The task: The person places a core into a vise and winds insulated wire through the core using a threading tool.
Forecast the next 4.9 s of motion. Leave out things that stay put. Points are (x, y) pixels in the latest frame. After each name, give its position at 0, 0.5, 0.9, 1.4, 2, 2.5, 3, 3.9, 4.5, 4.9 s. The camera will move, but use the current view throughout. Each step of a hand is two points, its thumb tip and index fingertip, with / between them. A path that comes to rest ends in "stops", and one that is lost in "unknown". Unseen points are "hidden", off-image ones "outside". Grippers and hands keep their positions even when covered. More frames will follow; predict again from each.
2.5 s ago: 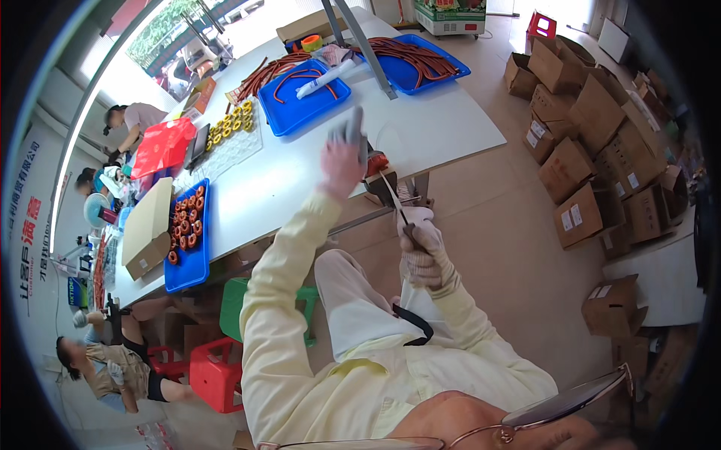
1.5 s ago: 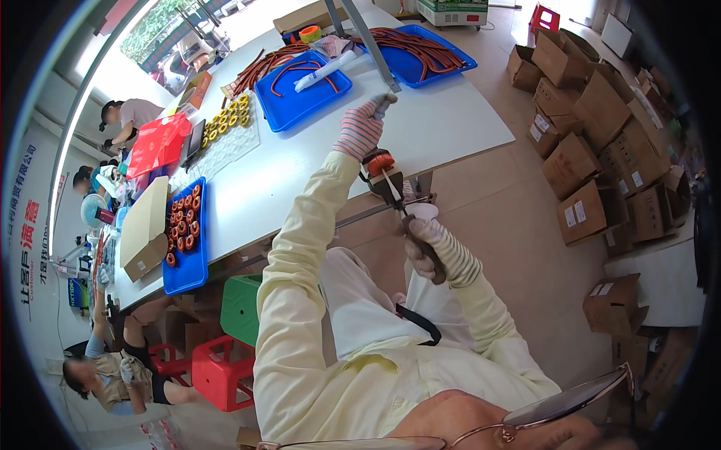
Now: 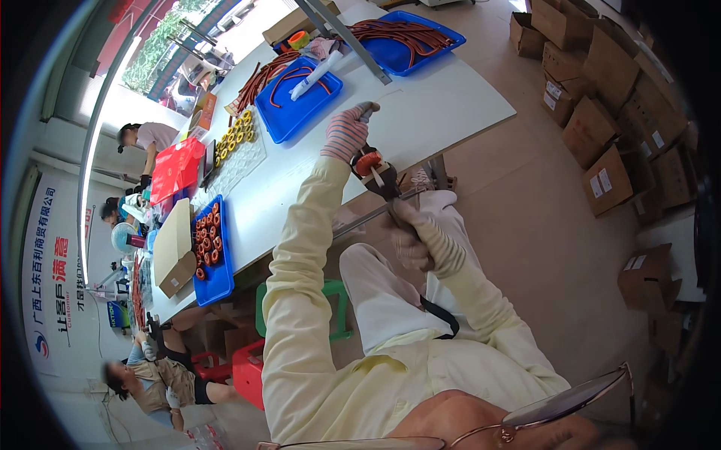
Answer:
wooden-handled threading hook: (397, 214) (426, 267) (443, 289) (421, 245) (401, 225) (469, 301) (428, 260) (418, 131) (405, 97) (405, 97)
left hand: (353, 120)/(370, 102) (357, 176)/(384, 160) (407, 151)/(428, 141) (393, 93)/(400, 85) (345, 126)/(346, 115) (384, 200)/(407, 186) (376, 113)/(393, 105) (367, 94)/(376, 88) (352, 92)/(351, 77) (372, 166)/(362, 150)
right hand: (402, 203)/(391, 227) (429, 262)/(425, 285) (447, 290)/(438, 309) (418, 243)/(409, 267) (402, 216)/(393, 234) (467, 298)/(459, 315) (422, 261)/(417, 281) (413, 144)/(418, 133) (352, 114)/(345, 118) (342, 102)/(340, 105)

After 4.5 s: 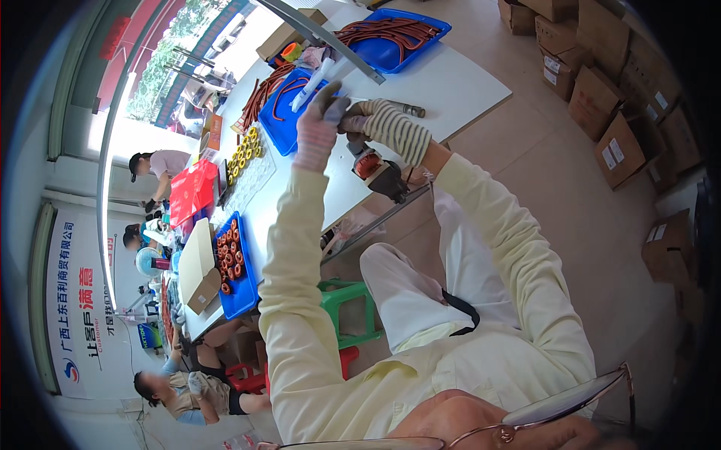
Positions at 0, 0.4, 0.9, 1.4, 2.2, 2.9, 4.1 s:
copper-wound ring core: (367, 164) (367, 164) (368, 165) (369, 161) (332, 199) (349, 233) (347, 252)
left hand: (343, 101)/(340, 86) (373, 170)/(362, 155) (380, 163)/(368, 153) (386, 161)/(374, 149) (338, 182)/(348, 173) (344, 207)/(358, 201) (375, 237)/(359, 227)
right hand: (346, 122)/(341, 127) (335, 112)/(334, 115) (416, 166)/(426, 163) (416, 194)/(410, 187) (363, 205)/(348, 170) (374, 228)/(356, 201) (376, 237)/(364, 224)

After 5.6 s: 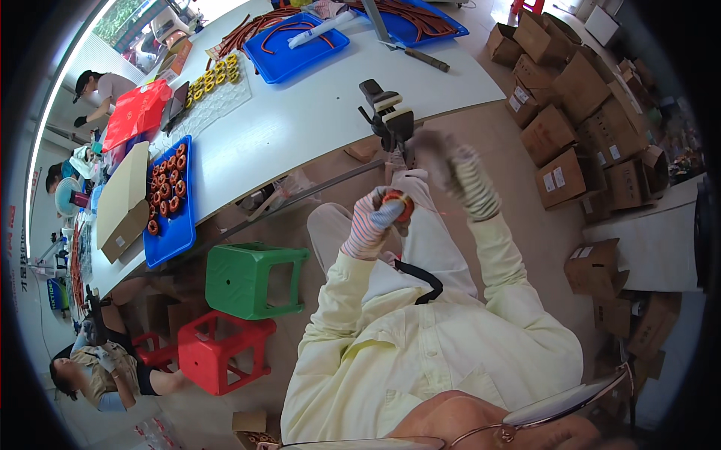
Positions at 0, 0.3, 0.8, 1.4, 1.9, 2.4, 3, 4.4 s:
copper-wound ring core: (398, 206) (413, 219) (420, 227) (407, 227) (363, 197) (385, 213) (386, 219) hidden
left hand: (397, 203)/(402, 196) (418, 217)/(418, 214) (428, 231)/(425, 218) (410, 225)/(414, 216) (361, 194)/(367, 182) (389, 211)/(386, 200) (387, 219)/(388, 205) (157, 161)/(150, 166)
right hand: (453, 132)/(427, 126) (433, 142)/(416, 146) (432, 138)/(415, 143) (438, 142)/(426, 141) (440, 132)/(430, 114) (417, 144)/(399, 150) (409, 141)/(390, 150) (362, 199)/(357, 202)

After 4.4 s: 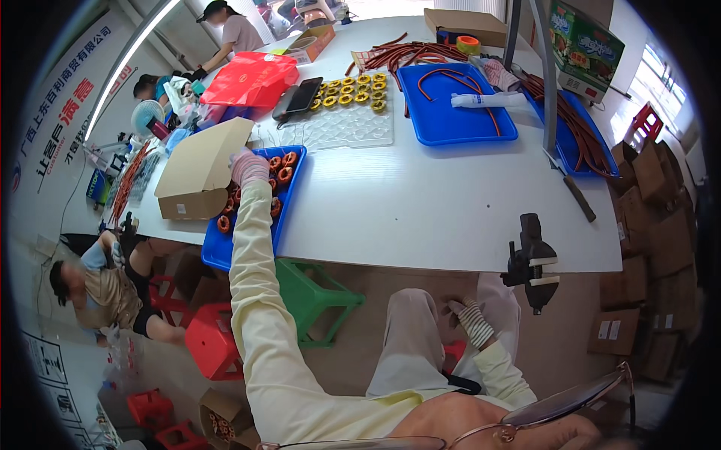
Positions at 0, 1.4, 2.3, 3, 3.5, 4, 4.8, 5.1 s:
yellow ring core: hidden (437, 206) (514, 336) (517, 336) (536, 296) (547, 259) stops
metal vise handle: hidden hidden hidden hidden hidden (534, 302) (497, 286) (518, 280)
left hand: (256, 150)/(247, 150) (428, 217)/(430, 203) (504, 327)/(506, 305) (510, 317)/(516, 295) (525, 282)/(530, 260) (538, 249)/(539, 229) (533, 252)/(536, 229) (529, 254)/(532, 231)
right hand: (451, 302)/(444, 301) (480, 256)/(465, 243) (513, 323)/(515, 311) (521, 323)/(516, 302) (552, 305)/(556, 273) (550, 303)/(539, 288) (479, 308)/(484, 286) (527, 276)/(536, 265)

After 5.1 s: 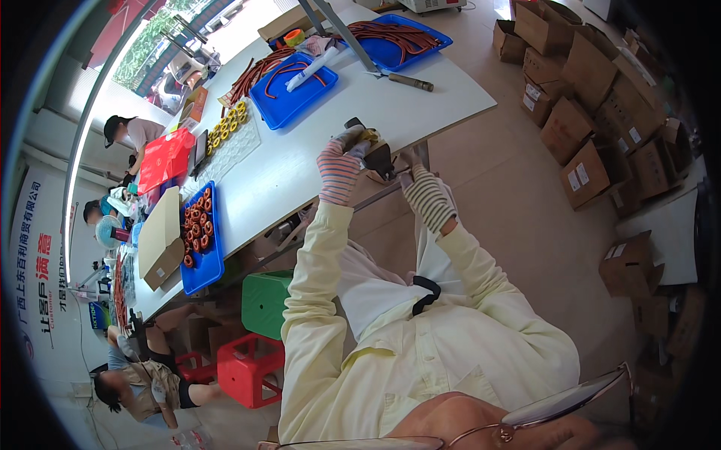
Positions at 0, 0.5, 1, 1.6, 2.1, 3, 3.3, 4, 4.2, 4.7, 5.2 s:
white plastic-wrapped roll: (311, 70) (311, 70) (311, 70) (311, 70) (311, 70) (320, 67) (268, 62) (463, 72) (467, 130) (471, 183) hidden
metal vise handle: (401, 172) (375, 183) (377, 182) (391, 184) (396, 176) hidden hidden (403, 221) (401, 185) stops
left hand: (368, 144)/(360, 128) (368, 140)/(364, 129) (337, 154)/(341, 153) (381, 190)/(378, 182) (411, 182)/(417, 160) (304, 80)/(301, 79) (273, 72)/(270, 76) (434, 80)/(438, 73) (439, 117)/(446, 114) (398, 65)/(405, 58) (298, 70)/(294, 67)
right hand: (405, 165)/(410, 152) (369, 180)/(355, 190) (378, 168)/(355, 179) (401, 187)/(400, 163) (407, 190)/(397, 182) (417, 217)/(413, 213) (414, 220)/(412, 215) (398, 230)/(394, 225) (430, 211)/(420, 216) (479, 171)/(479, 171) (446, 158)/(447, 157)

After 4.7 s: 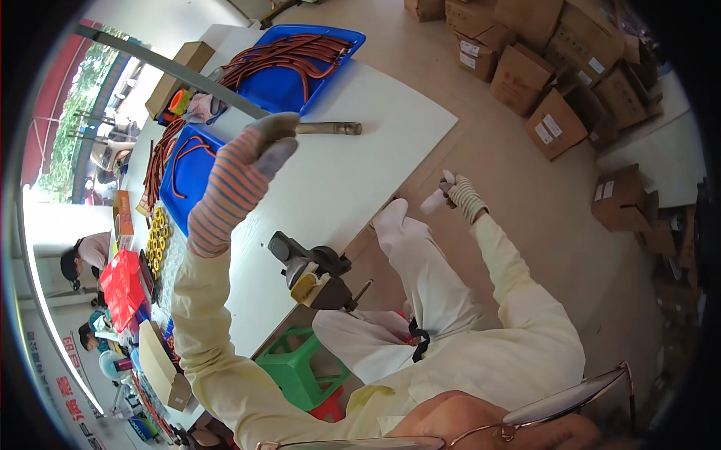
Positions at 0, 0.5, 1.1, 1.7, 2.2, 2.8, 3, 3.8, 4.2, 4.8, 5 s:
long red insulated wire: (182, 152) (182, 152) (175, 167) (164, 182) (245, 386) (330, 390) (324, 363) (318, 358) (331, 353) (347, 358) (360, 368)
left hand: (289, 145)/(296, 120) (189, 158)/(185, 156) (193, 161)/(192, 163) (82, 198)/(83, 192) outside (264, 423)/(260, 405) (278, 394)/(280, 367) (311, 372)/(314, 362) (315, 364)/(323, 364) (325, 378)/(320, 355) (321, 375)/(327, 355)
right hand: (442, 182)/(442, 180) (399, 173)/(399, 170) (456, 233)/(455, 229) (456, 229)/(453, 223) (283, 381)/(276, 393) (276, 394)/(289, 394) (297, 395)/(307, 389) (302, 393)/(291, 383) (318, 372)/(304, 372) (315, 377)/(311, 370) (327, 384)/(318, 374)

